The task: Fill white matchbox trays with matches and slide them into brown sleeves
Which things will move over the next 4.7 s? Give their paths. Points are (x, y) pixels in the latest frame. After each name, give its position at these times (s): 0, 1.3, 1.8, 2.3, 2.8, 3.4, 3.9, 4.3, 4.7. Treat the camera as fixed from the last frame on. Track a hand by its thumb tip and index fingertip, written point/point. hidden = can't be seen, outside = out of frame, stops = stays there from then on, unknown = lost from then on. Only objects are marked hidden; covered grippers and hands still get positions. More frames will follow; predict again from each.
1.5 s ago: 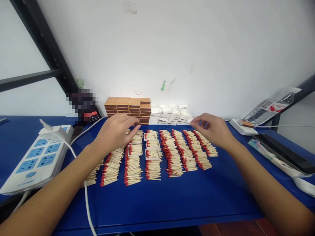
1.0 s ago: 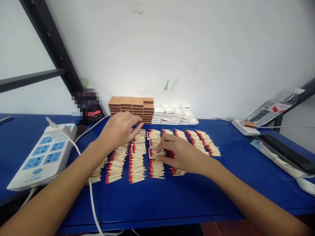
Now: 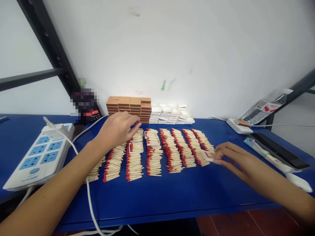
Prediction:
white matchbox tray: (209, 155) (211, 153) (214, 154) (221, 153) (221, 165) (196, 117) (188, 119) hidden hidden
right hand: (215, 159)/(215, 162) (216, 153)/(211, 146) (215, 158)/(209, 148) (222, 157)/(220, 148) (219, 167)/(219, 162) (200, 118)/(196, 120) (190, 119)/(187, 119) (179, 127)/(176, 125) (153, 147)/(152, 140)

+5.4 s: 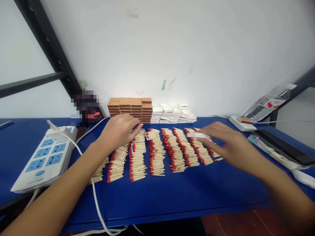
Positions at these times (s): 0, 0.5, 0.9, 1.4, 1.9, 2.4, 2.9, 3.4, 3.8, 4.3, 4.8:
white matchbox tray: (198, 135) (225, 163) (219, 159) (222, 158) (224, 157) (237, 160) (235, 175) (224, 180) (226, 157) (199, 114) (191, 111)
right hand: (200, 141)/(193, 137) (227, 164)/(220, 163) (224, 158)/(218, 151) (222, 163)/(216, 153) (223, 161)/(220, 152) (237, 167)/(236, 156) (233, 177)/(230, 172) (223, 182)/(219, 173) (224, 164)/(224, 154) (201, 115)/(197, 114) (193, 110)/(189, 112)

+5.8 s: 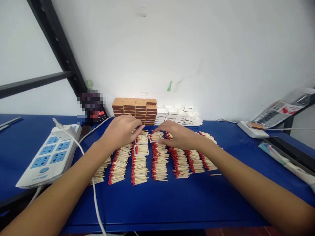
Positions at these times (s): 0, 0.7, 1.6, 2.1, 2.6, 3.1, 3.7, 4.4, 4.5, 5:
white matchbox tray: (156, 137) (196, 131) (226, 141) (220, 137) (215, 133) (217, 134) (219, 136) (222, 130) (223, 129) (212, 123)
right hand: (157, 141)/(153, 133) (193, 132)/(191, 132) (227, 145)/(218, 140) (221, 138)/(216, 139) (217, 134)/(210, 132) (219, 135)/(212, 134) (220, 140)/(212, 132) (222, 133)/(217, 129) (222, 132)/(218, 128) (207, 124)/(207, 122)

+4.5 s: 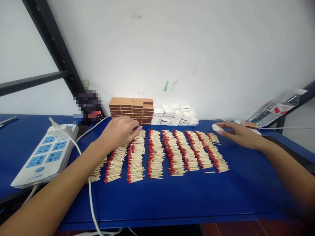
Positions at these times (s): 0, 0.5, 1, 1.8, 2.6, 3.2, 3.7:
white matchbox tray: (218, 128) (208, 123) (208, 118) (194, 115) hidden hidden hidden
white matchbox tray: (138, 148) (138, 148) (138, 148) (138, 148) (139, 148) (224, 138) (223, 145)
right hand: (217, 131)/(213, 127) (203, 124)/(203, 122) (207, 119)/(205, 116) (198, 115)/(195, 115) (139, 154)/(138, 148) (225, 141)/(221, 139) (222, 146)/(218, 139)

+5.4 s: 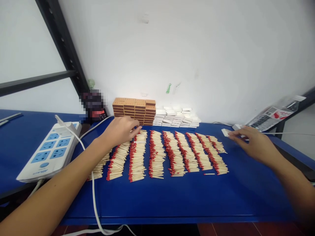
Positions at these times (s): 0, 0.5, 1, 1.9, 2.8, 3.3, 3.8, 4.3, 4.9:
white matchbox tray: hidden (194, 114) (187, 111) hidden hidden hidden hidden hidden hidden
white matchbox tray: (140, 138) (140, 138) (140, 138) (194, 123) (228, 153) (225, 153) (225, 150) (247, 164) (245, 160)
left hand: (139, 127)/(134, 130) (138, 126)/(133, 129) (138, 125)/(134, 128) (136, 121)/(134, 122) (138, 123)/(136, 125) stops

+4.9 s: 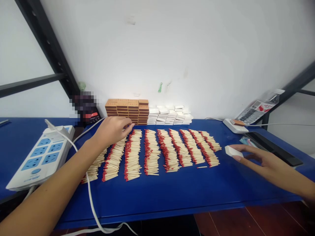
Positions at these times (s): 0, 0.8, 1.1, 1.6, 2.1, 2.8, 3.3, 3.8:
white matchbox tray: (234, 152) (157, 186) (157, 188) (158, 184) stops
white charging cable: (89, 186) (89, 186) (89, 186) (89, 186) (89, 186) (70, 217) (7, 218) outside
left hand: (133, 124)/(129, 127) (144, 193)/(142, 188) (140, 201)/(138, 198) unknown
right hand: (234, 156)/(229, 149) (158, 196)/(150, 193) (158, 197)/(155, 191) (164, 188)/(162, 192) (165, 187)/(162, 189) stops

